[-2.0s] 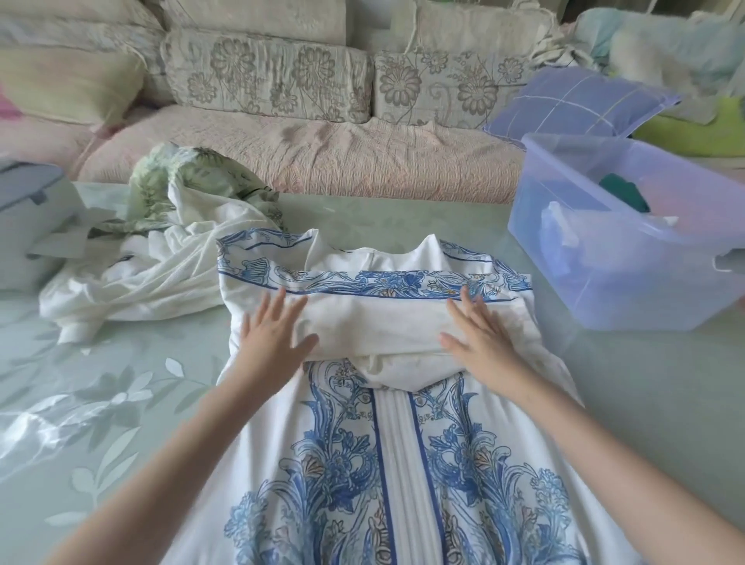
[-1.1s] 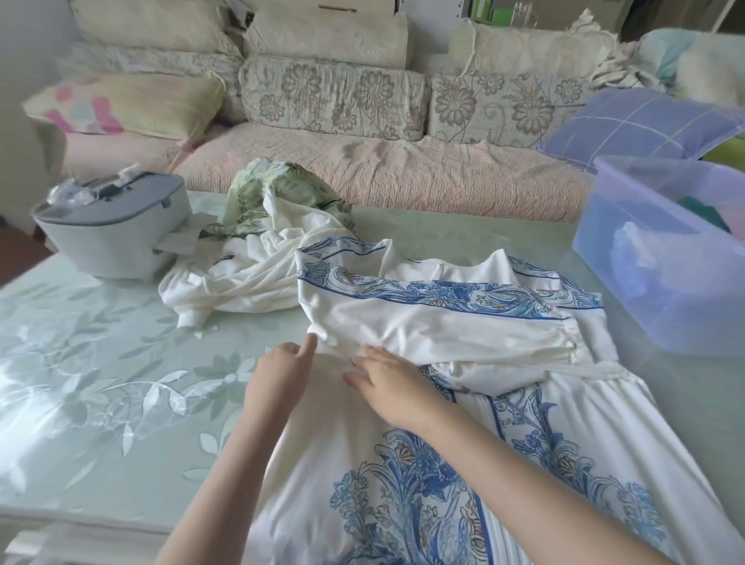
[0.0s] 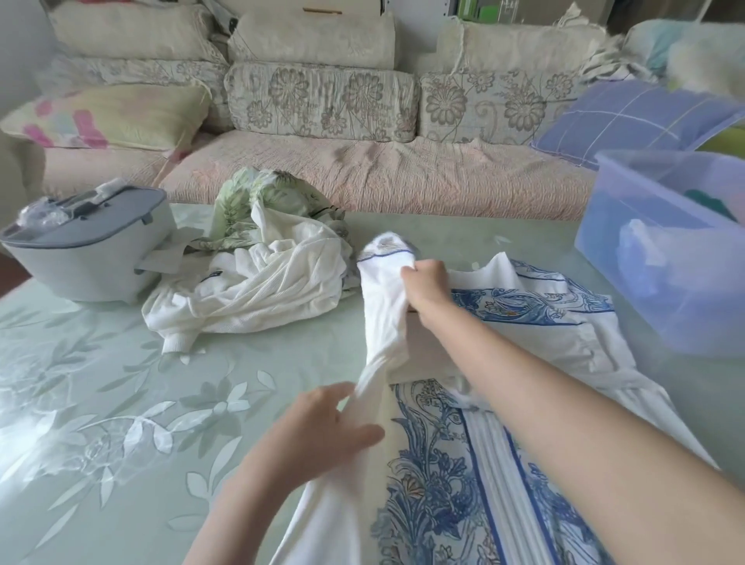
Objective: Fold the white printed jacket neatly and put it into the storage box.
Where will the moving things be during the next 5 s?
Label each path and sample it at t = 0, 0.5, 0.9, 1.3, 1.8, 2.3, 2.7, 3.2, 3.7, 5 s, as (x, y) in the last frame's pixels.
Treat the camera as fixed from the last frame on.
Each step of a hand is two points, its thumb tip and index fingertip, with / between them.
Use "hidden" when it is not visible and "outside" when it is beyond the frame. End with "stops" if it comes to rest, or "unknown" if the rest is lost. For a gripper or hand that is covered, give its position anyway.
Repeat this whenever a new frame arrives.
white jacket with blue print: (466, 414) (514, 408) (515, 407) (514, 407) (505, 409) (492, 410) (506, 395) (521, 415) (538, 429) (472, 359)
left hand: (381, 424)/(375, 406) (557, 500)/(553, 450) (489, 424)/(477, 386) (478, 424)/(439, 407) (484, 434)/(445, 393) (486, 429)/(448, 390) (487, 424)/(447, 384) (532, 473)/(509, 394) (524, 408)/(502, 353) (582, 280)/(565, 289)
right hand: (405, 272)/(404, 280) (482, 298)/(475, 301) (475, 291)/(487, 260) (435, 311)/(443, 284) (390, 304)/(395, 279) (382, 282)/(389, 262) (406, 295)/(410, 266) (445, 338)/(446, 305) (639, 370)/(681, 407) (591, 392)/(590, 375)

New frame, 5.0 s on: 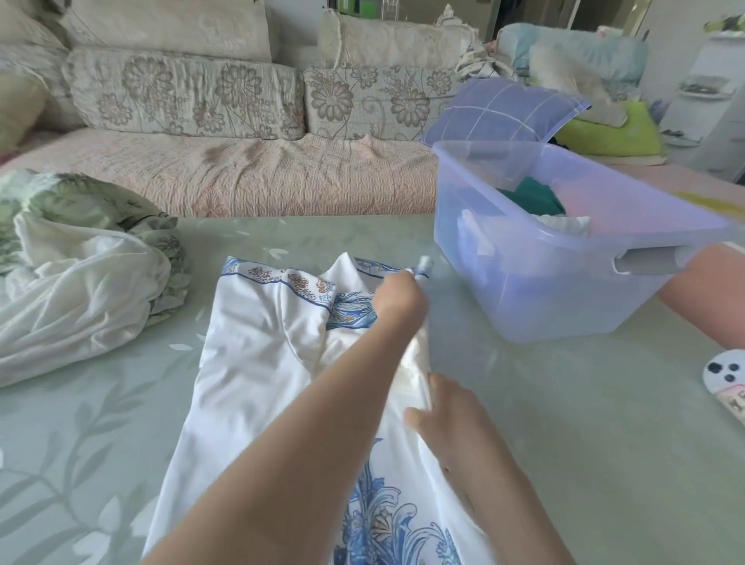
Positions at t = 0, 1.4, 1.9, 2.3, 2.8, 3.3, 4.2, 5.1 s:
white jacket with blue print: (297, 379) (295, 416) (284, 420) (288, 421) (288, 417) (277, 458) (261, 517) (258, 529)
left hand: (413, 277)/(405, 287) (326, 302)/(320, 273) (318, 335)/(310, 306) (292, 293)/(268, 278) (260, 283)/(261, 261) (313, 422)/(330, 364) outside outside
right hand: (407, 401)/(415, 379) (247, 546)/(288, 481) (313, 518)/(294, 474) (305, 524)/(294, 509) (289, 547)/(276, 505) (288, 521)/(299, 531) outside outside

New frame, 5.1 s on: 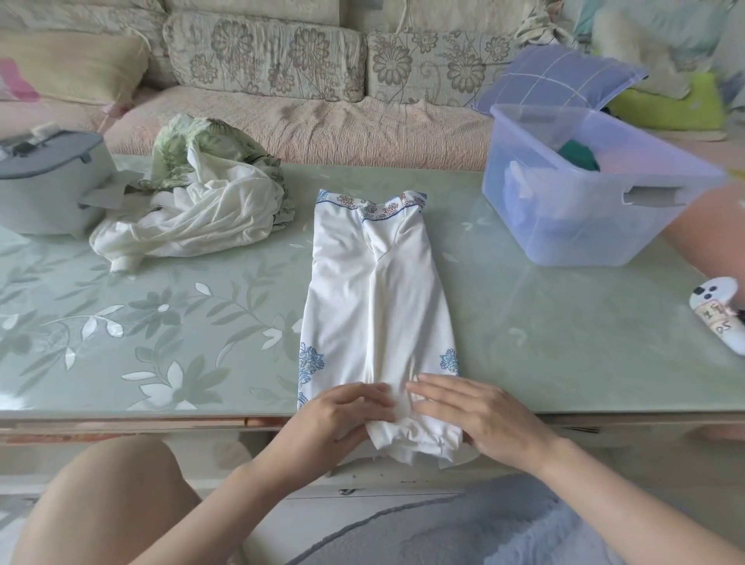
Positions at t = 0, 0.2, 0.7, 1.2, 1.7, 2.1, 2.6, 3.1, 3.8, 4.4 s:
white jacket with blue print: (377, 320) (376, 324) (376, 320) (376, 325) (374, 294) (376, 292) (377, 288) (375, 285) stops
left hand: (378, 420)/(395, 416) (335, 412)/(382, 407) (295, 420)/(367, 395) (320, 413)/(372, 404) (343, 338)/(345, 366) (332, 323)/(320, 318) (336, 309)/(327, 297) (347, 358)/(352, 328) (299, 327)/(320, 313) (337, 347)/(348, 303)
right hand: (464, 409)/(413, 403) (458, 405)/(413, 400) (474, 400)/(412, 395) (455, 399)/(407, 391) (437, 327)/(455, 363) (416, 331)/(434, 315) (429, 316)/(435, 315) (421, 367)/(411, 327) (471, 334)/(434, 317) (415, 334)/(413, 288)

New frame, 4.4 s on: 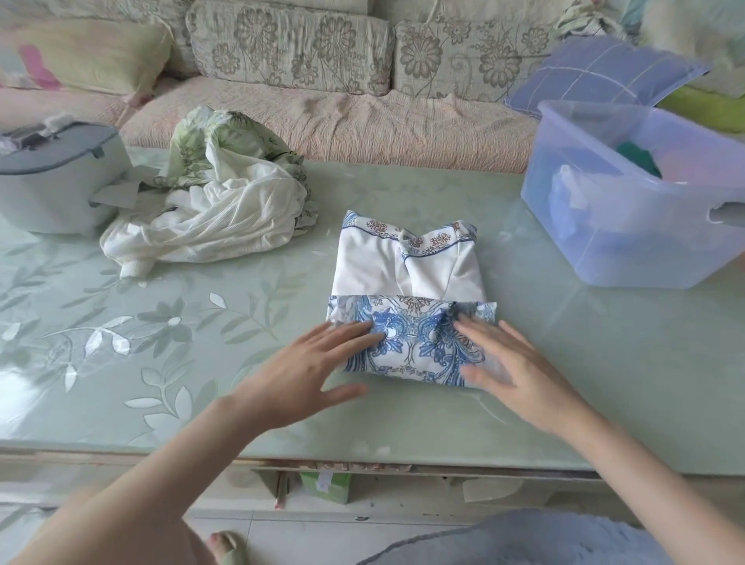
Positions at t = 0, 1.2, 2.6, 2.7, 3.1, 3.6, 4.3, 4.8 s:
white jacket with blue print: (410, 303) (402, 333) (399, 337) (400, 337) (404, 328) (415, 308) (486, 135) (722, 67)
left hand: (368, 382)/(380, 328) (337, 335)/(339, 282) (346, 377)/(352, 316) (338, 371)/(353, 318) (334, 342)/(354, 308) (360, 294)/(358, 276) (445, 117)/(434, 105) (663, 46)/(642, 44)
right hand: (458, 371)/(455, 314) (473, 329)/(468, 296) (452, 403)/(446, 316) (458, 388)/(448, 313) (467, 345)/(446, 308) (468, 299)/(462, 300) (520, 137)/(542, 133) outside

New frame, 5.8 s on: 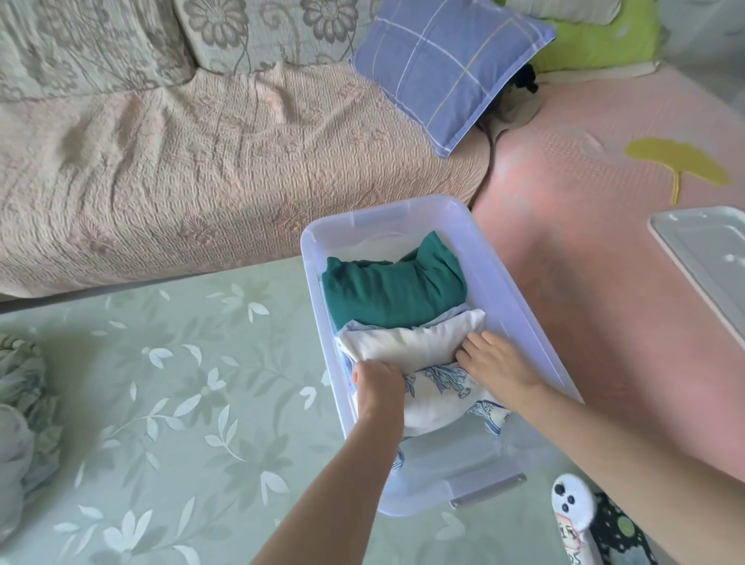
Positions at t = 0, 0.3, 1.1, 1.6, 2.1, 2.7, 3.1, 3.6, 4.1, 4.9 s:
white jacket with blue print: (436, 398) (436, 397) (433, 400) (435, 410) (438, 390) (414, 390) (425, 410) (452, 402) (437, 400) (434, 391)
left hand: (375, 407)/(380, 367) (408, 428)/(421, 408) (396, 442)/(403, 428) (382, 412)/(383, 394) (447, 413)/(445, 422) (450, 404)/(442, 415) (413, 407)/(402, 407) (407, 402)/(426, 377) (380, 409)/(384, 379) (382, 404)/(383, 369)
right hand: (515, 399)/(494, 377) (513, 398)/(487, 391) (486, 408)/(486, 421) (465, 413)/(449, 365) (469, 405)/(481, 404) (451, 452)/(456, 448) (433, 343)/(366, 359) (478, 400)/(454, 381) (475, 381)/(456, 370) (465, 426)/(463, 420)

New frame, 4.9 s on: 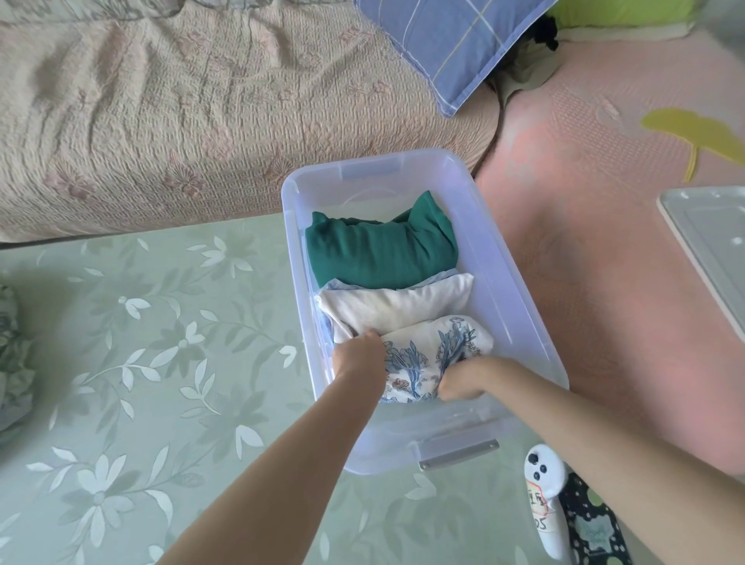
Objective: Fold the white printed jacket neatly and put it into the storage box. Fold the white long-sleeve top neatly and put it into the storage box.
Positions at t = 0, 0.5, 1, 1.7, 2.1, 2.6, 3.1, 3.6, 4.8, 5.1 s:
white long-sleeve top: outside outside outside outside outside outside outside outside (63, 432) (139, 437)
left hand: (359, 366)/(364, 331) (383, 402)/(388, 394) (375, 376)/(389, 351) (267, 350)/(296, 328) outside/(33, 441) outside outside outside outside outside
right hand: (442, 392)/(442, 387) (463, 390)/(457, 388) (455, 358)/(452, 355) (352, 342)/(340, 312) (122, 423)/(132, 392) outside outside outside outside (143, 511)/(152, 502)

